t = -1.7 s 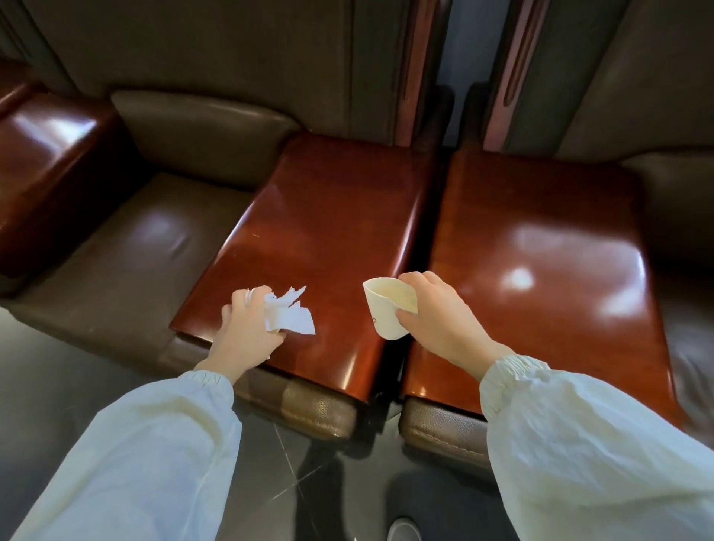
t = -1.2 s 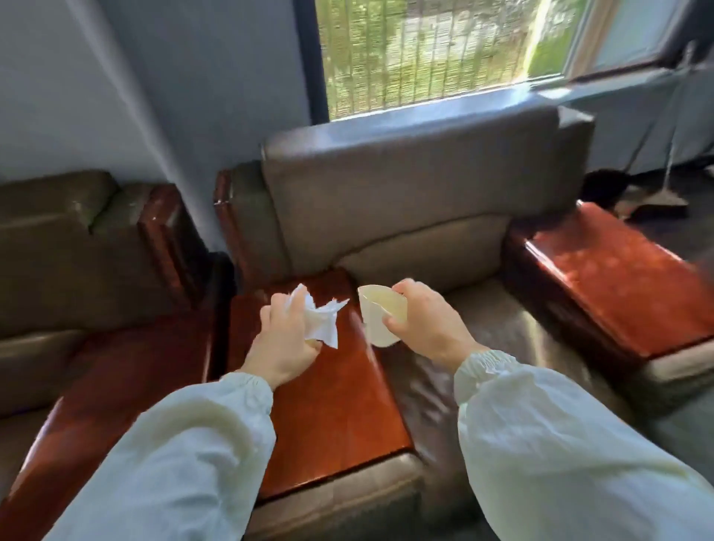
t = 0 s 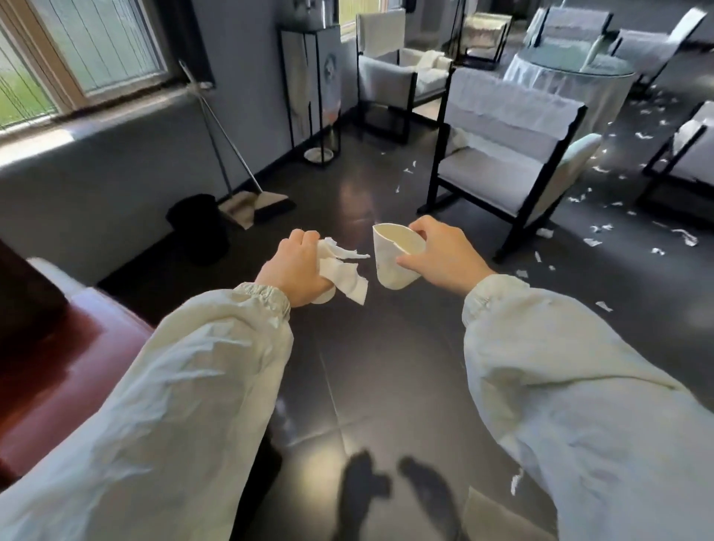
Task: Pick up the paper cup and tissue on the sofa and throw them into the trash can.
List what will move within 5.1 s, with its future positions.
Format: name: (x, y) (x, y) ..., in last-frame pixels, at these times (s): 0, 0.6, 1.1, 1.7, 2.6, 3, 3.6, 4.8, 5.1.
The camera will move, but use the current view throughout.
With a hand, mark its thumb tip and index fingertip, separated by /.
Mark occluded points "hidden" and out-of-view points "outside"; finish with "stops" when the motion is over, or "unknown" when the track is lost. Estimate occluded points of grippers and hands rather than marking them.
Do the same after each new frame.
white paper cup: (395, 255) (349, 115) (240, 86) (188, 126) hidden hidden hidden hidden hidden
crumpled white tissue bunch: (339, 270) (312, 138) (202, 109) (176, 141) (175, 154) hidden hidden hidden hidden
broom with metal handle: (236, 154) (236, 154) (236, 154) (236, 154) (236, 154) (236, 154) (232, 165) (277, 145) (294, 134)
beige long-handled dustpan: (239, 207) (239, 207) (239, 207) (239, 207) (239, 207) (239, 207) (204, 94) (225, 106) (249, 99)
left hand: (341, 274)/(321, 242) (312, 136)/(295, 116) (205, 107)/(184, 97) (175, 141)/(156, 134) (167, 149)/(157, 146) (171, 93)/(165, 84) (201, 83)/(193, 79) (225, 81)/(221, 84) (255, 85)/(255, 77)
right hand: (399, 258)/(407, 235) (349, 111)/(350, 101) (242, 84)/(241, 79) (190, 122)/(186, 121) (172, 143)/(172, 142) (178, 84)/(181, 80) (182, 62)/(182, 60) (245, 35)/(244, 27) (268, 23)/(268, 14)

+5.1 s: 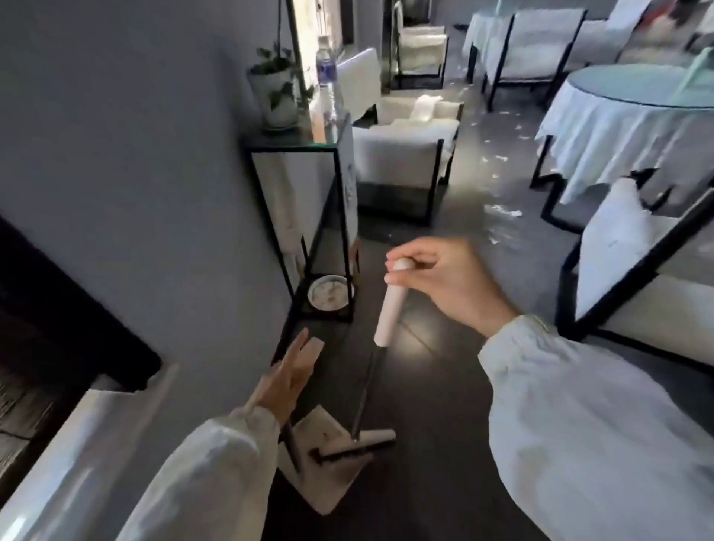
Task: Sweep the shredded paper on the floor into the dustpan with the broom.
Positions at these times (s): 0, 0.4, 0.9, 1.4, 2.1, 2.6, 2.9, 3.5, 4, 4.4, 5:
broom with metal handle: (371, 374) (478, 379) (536, 448) (577, 431) (574, 465) outside outside outside outside outside outside
beige long-handled dustpan: (322, 460) (418, 435) (463, 443) (469, 449) (468, 448) (495, 477) (507, 502) outside outside outside outside
left hand: (313, 391)/(297, 355) (382, 395)/(399, 350) (433, 403)/(453, 362) (453, 437)/(460, 379) (448, 432)/(473, 388) (478, 452)/(522, 420) (493, 475)/(541, 454) outside outside outside outside
right hand: (383, 281)/(386, 260) (538, 293)/(544, 277) (593, 385)/(594, 377) outside outside/(699, 451) outside outside outside unknown

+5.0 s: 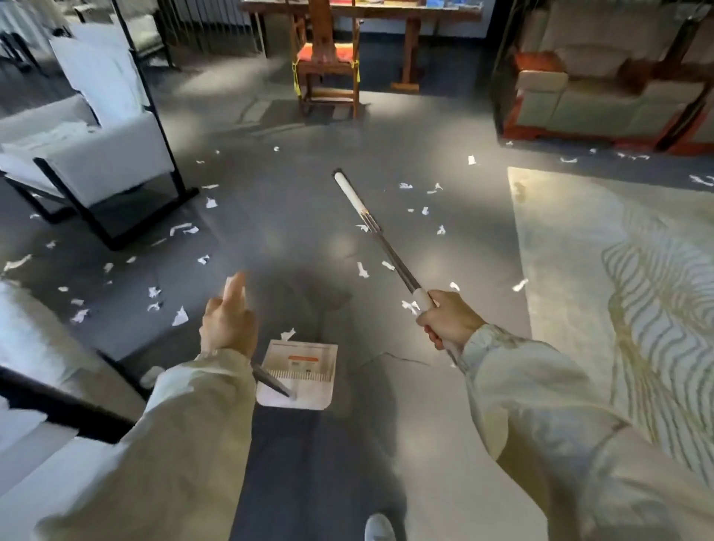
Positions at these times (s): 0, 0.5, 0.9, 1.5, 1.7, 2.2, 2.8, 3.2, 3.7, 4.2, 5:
broom with metal handle: (388, 251) (309, 133) (295, 86) (246, 40) (231, 31) (195, 22) (134, 11) (95, 4) (37, 8) outside outside
beige long-handled dustpan: (298, 375) (287, 192) (277, 130) (246, 81) (229, 69) (192, 48) (142, 35) (105, 27) (49, 25) outside outside
left hand: (235, 303)/(241, 269) (239, 156)/(238, 132) (244, 101)/(243, 85) (208, 59)/(202, 51) (195, 45)/(192, 39) (165, 35)/(158, 27) (115, 22)/(106, 16) (79, 16)/(69, 10) (21, 14)/(10, 9) outside outside
right hand: (424, 322)/(418, 318) (336, 161)/(330, 164) (319, 107)/(311, 106) (266, 57)/(261, 57) (250, 45)/(245, 44) (214, 31)/(210, 32) (154, 21)/(147, 19) (116, 13)/(112, 13) (55, 15)/(52, 16) (0, 8)/outside outside

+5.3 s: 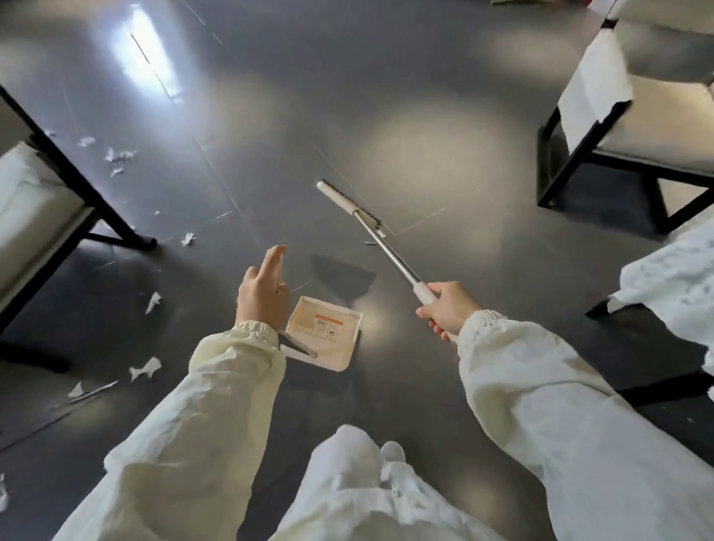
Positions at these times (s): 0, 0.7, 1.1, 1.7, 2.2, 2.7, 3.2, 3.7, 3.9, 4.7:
broom with metal handle: (388, 251) (412, 159) (414, 162) (408, 164) (369, 142) (319, 70) (223, 22) outside outside outside
beige long-handled dustpan: (322, 334) (380, 188) (392, 179) (386, 184) (360, 155) (303, 98) (214, 29) outside outside outside
small white paper scrap: (380, 232) (380, 232) (380, 232) hidden hidden (296, 94) (206, 28) outside outside outside
left hand: (272, 284)/(279, 246) (349, 158)/(352, 138) (357, 157)/(356, 135) (355, 151)/(356, 133) (323, 127)/(322, 110) (267, 79)/(262, 64) (175, 21)/(162, 7) outside outside outside
right hand: (423, 311)/(418, 296) (438, 183)/(433, 187) (434, 175)/(432, 185) (428, 179)/(433, 178) (406, 165)/(398, 162) (362, 113)/(363, 113) (281, 58)/(281, 56) (173, 8)/(164, 10) outside outside

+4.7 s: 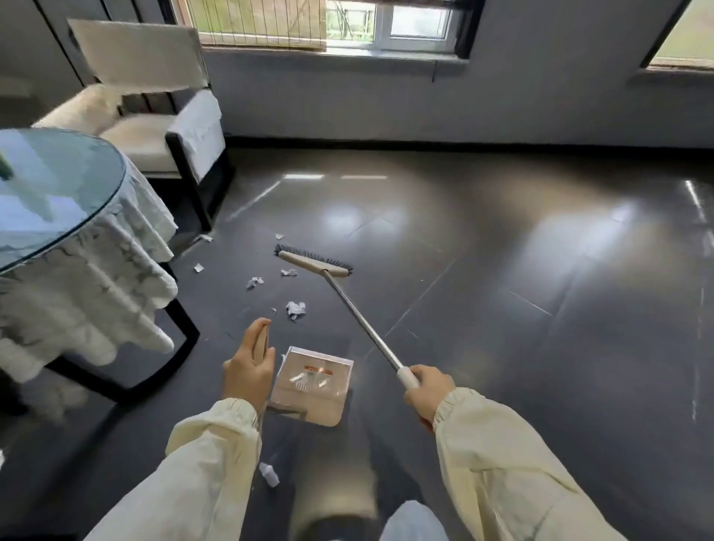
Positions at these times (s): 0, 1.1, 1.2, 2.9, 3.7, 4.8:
broom with metal handle: (360, 318) (306, 131) (293, 123) (263, 134) (303, 130) (331, 147)
beige long-handled dustpan: (311, 386) (321, 149) (310, 138) (292, 125) (339, 136) (362, 154)
small white paper scrap: (299, 379) (306, 186) (296, 177) hidden (334, 193) (349, 208)
left hand: (270, 349)/(268, 321) (287, 142)/(278, 133) (279, 132)/(270, 123) (284, 134)/(273, 125) (339, 142)/(329, 135) (344, 156)/(331, 148)
right hand: (410, 392)/(399, 378) (340, 139)/(339, 145) (326, 130)/(326, 136) (275, 131)/(275, 131) (323, 127)/(318, 132) (352, 149)/(356, 146)

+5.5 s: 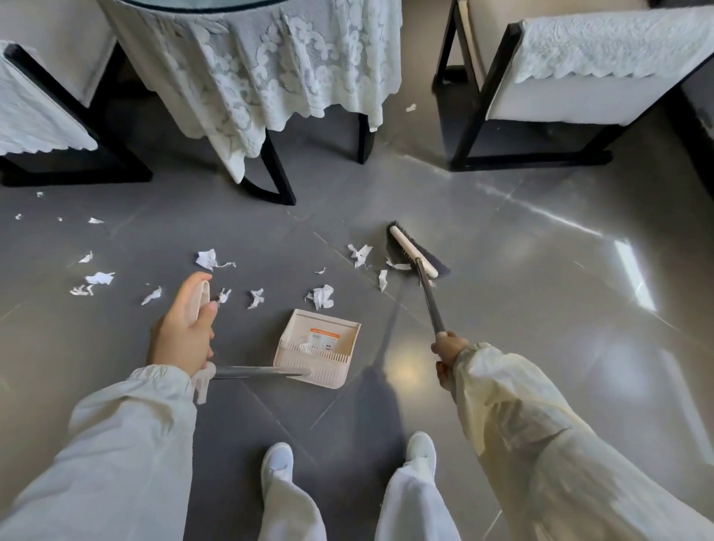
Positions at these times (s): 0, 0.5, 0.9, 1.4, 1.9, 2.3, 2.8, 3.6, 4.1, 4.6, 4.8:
broom with metal handle: (427, 292) (263, 324) (254, 317) (170, 322) (91, 327) (35, 283) (138, 262) (56, 331) outside outside outside
beige long-handled dustpan: (317, 349) (161, 378) (140, 389) (111, 401) (5, 404) outside outside outside outside outside outside
small white paper scrap: (305, 346) (148, 371) (126, 384) (97, 397) outside outside outside outside outside outside outside
crumpled white paper scrap: (321, 297) (321, 297) (321, 297) (285, 299) (250, 301) (257, 306) stops
twisted white paper scrap: (359, 254) (223, 284) (184, 297) (109, 301) (34, 305) (254, 272) stops
long white paper scrap: (398, 265) (250, 302) (218, 313) hidden hidden hidden hidden hidden hidden hidden hidden
small white paper scrap: (382, 286) (258, 323) (226, 333) hidden hidden hidden hidden hidden hidden hidden hidden
curled white paper scrap: (257, 298) (257, 298) (257, 298) (257, 298) (207, 307) (170, 296) (170, 296) hidden hidden hidden hidden
left hand: (206, 306)/(215, 279) (125, 322)/(132, 298) (91, 329)/(101, 304) (41, 344)/(48, 320) outside outside outside outside outside outside outside
right hand: (438, 345)/(437, 340) (276, 375)/(276, 379) (269, 369)/(266, 371) unknown

